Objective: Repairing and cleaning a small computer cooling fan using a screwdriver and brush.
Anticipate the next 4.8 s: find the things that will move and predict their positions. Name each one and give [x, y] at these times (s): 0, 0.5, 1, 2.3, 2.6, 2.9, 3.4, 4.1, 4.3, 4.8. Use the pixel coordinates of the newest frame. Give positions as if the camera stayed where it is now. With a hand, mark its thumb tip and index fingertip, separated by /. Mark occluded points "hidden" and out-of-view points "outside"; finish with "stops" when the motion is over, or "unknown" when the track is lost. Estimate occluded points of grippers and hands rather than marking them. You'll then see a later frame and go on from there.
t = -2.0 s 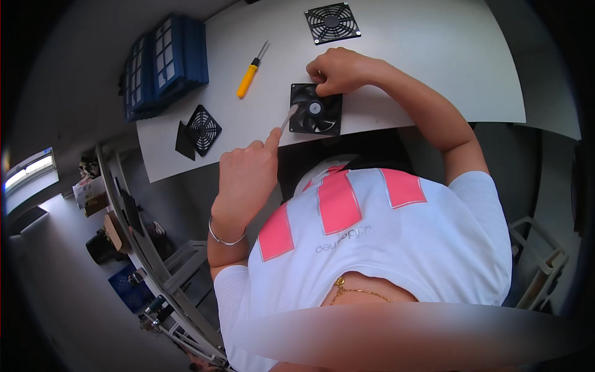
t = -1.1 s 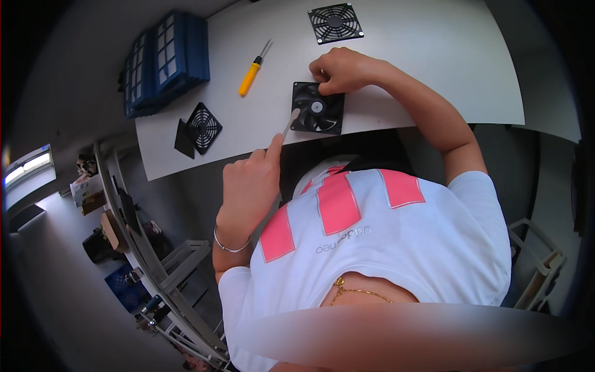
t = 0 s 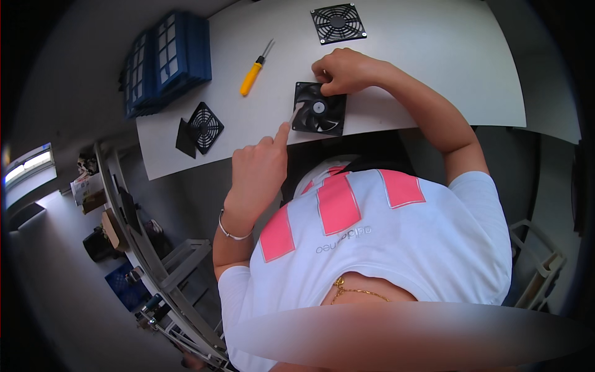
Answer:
gray toothbrush: [289, 124] [291, 110] [290, 110] [285, 128] [283, 125] [283, 124] [290, 128] [291, 124] [290, 112] [295, 106]
left hand: [278, 149]/[283, 127] [277, 135]/[283, 117] [281, 126]/[286, 111] [271, 150]/[278, 133] [269, 142]/[277, 127] [269, 141]/[276, 127] [278, 155]/[283, 135] [278, 153]/[283, 131] [276, 137]/[282, 117] [281, 124]/[289, 109]

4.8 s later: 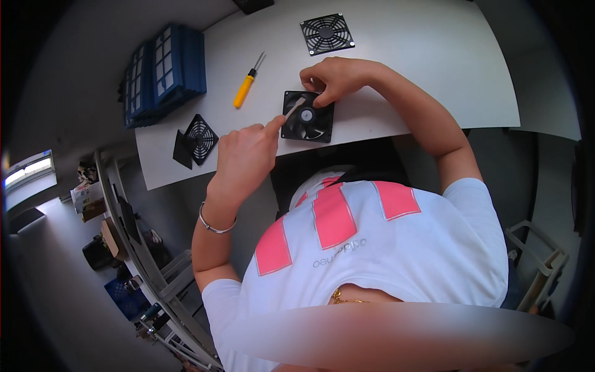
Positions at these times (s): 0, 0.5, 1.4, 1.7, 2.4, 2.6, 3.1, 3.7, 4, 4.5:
gray toothbrush: [285, 117] [279, 131] [280, 120] [285, 118] [277, 128] [280, 118] [269, 125] [263, 128] [266, 123] [264, 131]
left hand: [272, 134]/[280, 120] [267, 149]/[274, 134] [269, 134]/[276, 120] [274, 133]/[280, 118] [269, 152]/[273, 132] [267, 142]/[273, 122] [247, 143]/[262, 123] [242, 144]/[256, 125] [253, 145]/[262, 126] [253, 154]/[252, 134]
right hand: [319, 100]/[319, 92] [323, 101]/[320, 91] [320, 98]/[320, 89] [318, 99]/[320, 90] [320, 97]/[315, 89] [319, 96]/[313, 88] [314, 95]/[304, 93] [311, 94]/[301, 93] [313, 93]/[303, 91] [312, 88]/[303, 84]

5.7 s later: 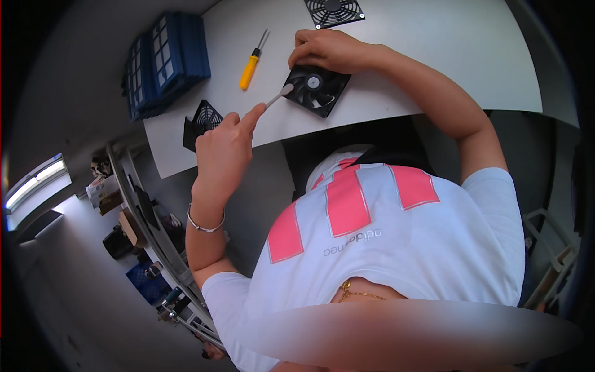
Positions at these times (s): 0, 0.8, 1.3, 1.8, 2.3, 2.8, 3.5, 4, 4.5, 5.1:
black computer cooling fan: [315, 86] [313, 83] [315, 89] [312, 88] [312, 87] [301, 91] [307, 91] [301, 92] [297, 88] [299, 83]
gray toothbrush: [269, 104] [266, 107] [273, 117] [274, 112] [265, 90] [259, 104] [268, 109] [262, 102] [263, 103] [273, 112]
left hand: [249, 124]/[260, 107] [258, 130]/[260, 109] [262, 141]/[266, 120] [253, 132]/[264, 113] [246, 110]/[257, 90] [241, 128]/[251, 106] [248, 130]/[259, 110] [242, 122]/[254, 102] [243, 124]/[256, 104] [248, 130]/[263, 112]
right hand: [300, 63]/[294, 65] [299, 58]/[296, 60] [304, 65]/[311, 57] [313, 66]/[296, 60] [316, 66]/[296, 60] [307, 67]/[300, 60] [293, 69]/[291, 65] [297, 64]/[299, 59] [294, 59]/[293, 55] [293, 49]/[295, 50]

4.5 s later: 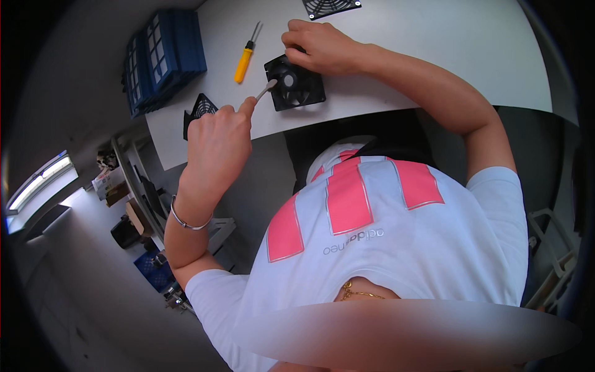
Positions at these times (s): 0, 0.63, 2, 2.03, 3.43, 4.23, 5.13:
black computer cooling fan: [294, 81] [295, 76] [298, 68] [297, 67] [295, 61] [290, 63] [308, 22]
gray toothbrush: [258, 98] [267, 107] [257, 82] [258, 80] [266, 99] [292, 96] [288, 63]
left hand: [238, 120]/[250, 99] [243, 126]/[258, 108] [248, 103]/[250, 81] [251, 102]/[251, 81] [264, 127]/[262, 106] [288, 118]/[286, 99] [289, 90]/[284, 69]
right hand: [289, 51]/[289, 47] [288, 41]/[291, 41] [293, 34]/[296, 34] [293, 33]/[296, 34] [293, 46]/[304, 35] [304, 68]/[267, 48] outside/[283, 1]

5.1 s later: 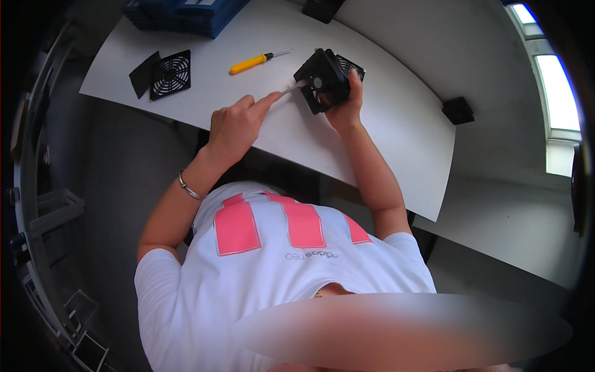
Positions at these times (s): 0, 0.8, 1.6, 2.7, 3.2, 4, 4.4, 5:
black computer cooling fan: [323, 81] [327, 82] [324, 87] [317, 86] [323, 84] [325, 84] [326, 85] [305, 96]
gray toothbrush: [283, 93] [304, 120] [309, 121] [276, 77] [279, 79] [277, 84] [306, 124] [250, 75]
left hand: [263, 112]/[275, 95] [286, 132]/[299, 117] [290, 132]/[301, 122] [265, 88]/[264, 77] [264, 87]/[260, 89] [264, 90]/[256, 96] [287, 127]/[282, 146] [238, 89]/[248, 107]
right hand: [354, 69]/[322, 54] [364, 82]/[330, 50] [359, 93]/[327, 53] [354, 79]/[319, 55] [361, 78]/[327, 52] [359, 82]/[333, 51] [362, 90]/[334, 52] [296, 113]/[299, 66]

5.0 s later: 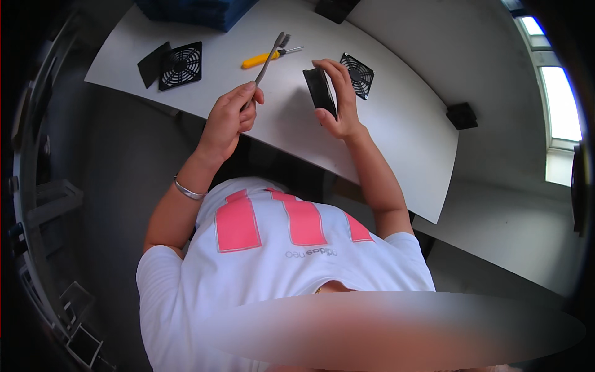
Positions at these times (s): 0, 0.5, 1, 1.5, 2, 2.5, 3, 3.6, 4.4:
black computer cooling fan: [321, 93] [328, 85] [323, 88] [360, 127] stops
gray toothbrush: [263, 70] [268, 74] [266, 72] [268, 74] [271, 74] [272, 78] [274, 77] [266, 68] [261, 67]
black fan grille with corner screws: [357, 75] [357, 75] [357, 75] [357, 75] [357, 75] [355, 73] [343, 63] [305, 65] [301, 70]
left hand: [250, 83]/[260, 101] [258, 87]/[257, 80] [249, 86]/[253, 76] [250, 86]/[254, 77] [253, 85]/[256, 77] [253, 89]/[256, 81] [254, 89]/[257, 81] [251, 84]/[254, 76] [248, 83]/[250, 75]
right hand: [307, 110]/[313, 64] [347, 73]/[320, 59] [339, 66]/[319, 68] [358, 110]/[353, 102] [363, 92]/[375, 69] [348, 94]/[356, 57] [346, 89]/[348, 48] [314, 95]/[319, 48] [311, 102]/[316, 55]

